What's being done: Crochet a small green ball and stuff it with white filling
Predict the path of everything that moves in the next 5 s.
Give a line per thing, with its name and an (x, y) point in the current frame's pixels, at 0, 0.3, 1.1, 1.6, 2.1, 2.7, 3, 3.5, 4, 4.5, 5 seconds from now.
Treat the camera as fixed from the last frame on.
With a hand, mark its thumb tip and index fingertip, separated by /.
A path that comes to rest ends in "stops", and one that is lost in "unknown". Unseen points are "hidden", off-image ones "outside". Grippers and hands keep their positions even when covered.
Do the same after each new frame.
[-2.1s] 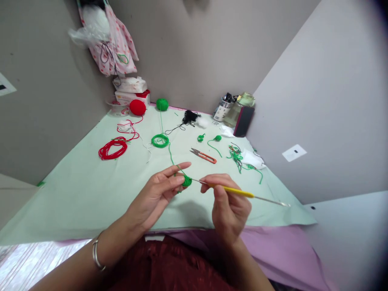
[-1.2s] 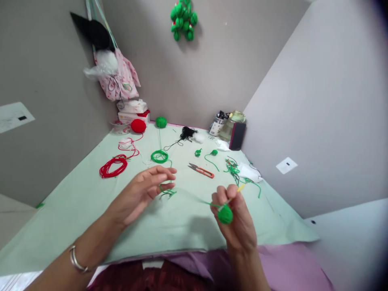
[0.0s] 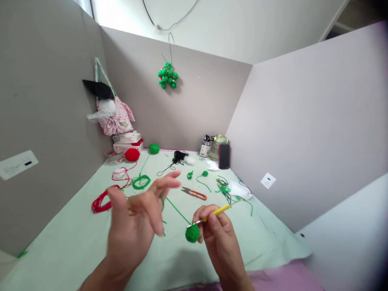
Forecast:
yellow-handled crochet hook: (218, 212) (222, 224) (210, 220) (211, 215) (206, 241) (209, 227) (202, 220) (207, 239) (209, 222) (203, 231) (200, 223)
small green crochet piece: (193, 234) (188, 224) (182, 226) (177, 226) (175, 224) (170, 220) (175, 225) (171, 226) (172, 225) (174, 226) (176, 227)
left hand: (128, 184)/(164, 218) (188, 216)/(193, 204) (182, 220)/(183, 200) (178, 220)/(178, 204) (174, 216)/(175, 201) (172, 215)/(177, 204) (175, 221)/(178, 208) (174, 224)/(175, 210) (172, 217)/(175, 203) (177, 221)/(178, 206) (178, 222)/(180, 209)
right hand: (212, 211)/(204, 220) (207, 218)/(197, 220) (196, 217)/(188, 218) (202, 214)/(190, 218) (191, 230)/(180, 224) (192, 223)/(183, 219) (190, 218)/(182, 218) (190, 231)/(180, 227) (196, 221)/(187, 221) (184, 226)/(176, 222) (189, 219)/(182, 220)

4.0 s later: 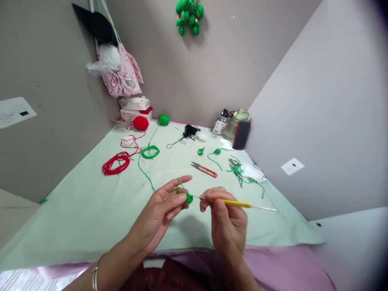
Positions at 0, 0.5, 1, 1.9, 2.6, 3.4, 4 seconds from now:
yellow-handled crochet hook: (234, 203) (226, 211) (222, 202) (207, 241) (235, 210) (238, 220) (242, 212)
left hand: (189, 191)/(190, 177) (195, 196)/(194, 180) (195, 198)/(196, 183) (194, 200)/(192, 182) (194, 198)/(197, 185) (187, 204)/(199, 195) (192, 195)/(193, 180)
right hand: (216, 199)/(206, 198) (201, 202)/(193, 197) (208, 196)/(199, 196) (197, 212)/(189, 201) (213, 202)/(204, 200) (212, 211)/(201, 206) (222, 204)/(212, 204)

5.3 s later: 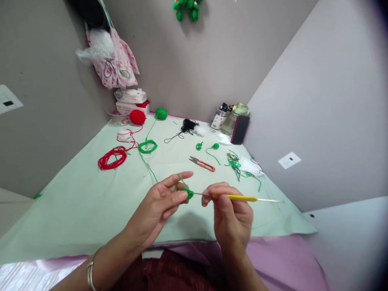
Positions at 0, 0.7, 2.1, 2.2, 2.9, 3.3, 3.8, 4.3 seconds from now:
yellow-handled crochet hook: (236, 197) (224, 197) (207, 227) (229, 207) (231, 191) (212, 230) (213, 224) (228, 198)
right hand: (218, 195)/(207, 193) (207, 191)/(199, 191) (199, 201)/(190, 195) (208, 197)/(200, 192) (219, 190)/(207, 191) (201, 205)/(193, 197) (198, 201)/(190, 194) (207, 192)/(199, 191)

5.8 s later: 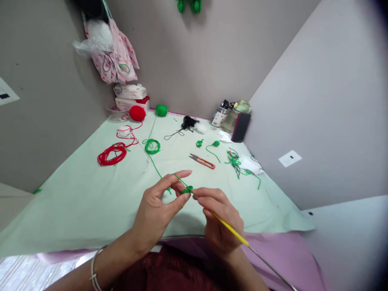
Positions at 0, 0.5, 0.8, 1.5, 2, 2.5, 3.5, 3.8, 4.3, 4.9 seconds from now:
yellow-handled crochet hook: (232, 230) (234, 218) (235, 218) (231, 214) (208, 223) (231, 193) (210, 247) (222, 220) (233, 194) (226, 195)
left hand: (188, 192)/(192, 178) (185, 191)/(191, 176) (187, 190)/(191, 178) (191, 188)/(191, 173) (194, 189)/(193, 170) (192, 190)/(195, 176) (188, 187)/(190, 173) (192, 187)/(194, 170) (197, 193)/(197, 172) (194, 188)/(195, 174)
right hand: (207, 208)/(197, 202) (209, 204)/(199, 199) (209, 203)/(198, 200) (208, 200)/(199, 194) (197, 198)/(189, 191) (210, 187)/(202, 186) (196, 206)/(185, 199) (204, 200)/(195, 194) (216, 189)/(208, 189) (206, 189)/(198, 186)

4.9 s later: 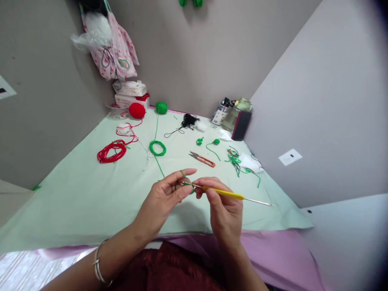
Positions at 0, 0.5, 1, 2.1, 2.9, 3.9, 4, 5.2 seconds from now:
yellow-handled crochet hook: (227, 193) (234, 195) (236, 197) (238, 204) (238, 193) (231, 186) (231, 184) (227, 195)
right hand: (207, 187)/(199, 184) (213, 187)/(204, 185) (211, 188)/(202, 185) (214, 196)/(205, 192) (217, 187)/(209, 186) (216, 183)/(207, 183) (219, 182)/(209, 184) (203, 189)/(195, 185)

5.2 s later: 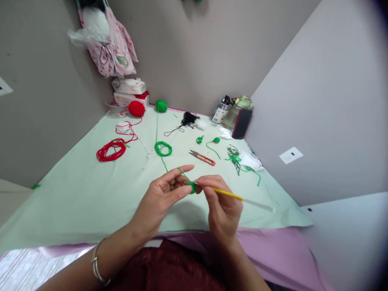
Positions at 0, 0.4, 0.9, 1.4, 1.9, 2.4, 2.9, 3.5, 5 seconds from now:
yellow-handled crochet hook: (227, 193) (230, 185) (232, 184) (239, 191) (229, 202) (227, 181) (227, 177) (232, 181) (227, 185)
right hand: (202, 187)/(194, 183) (213, 183)/(203, 183) (217, 183)/(205, 184) (215, 185)/(205, 184) (206, 189)/(197, 185) (212, 180)/(203, 181) (216, 177)/(207, 182) (218, 181)/(207, 183) (209, 180)/(200, 180)

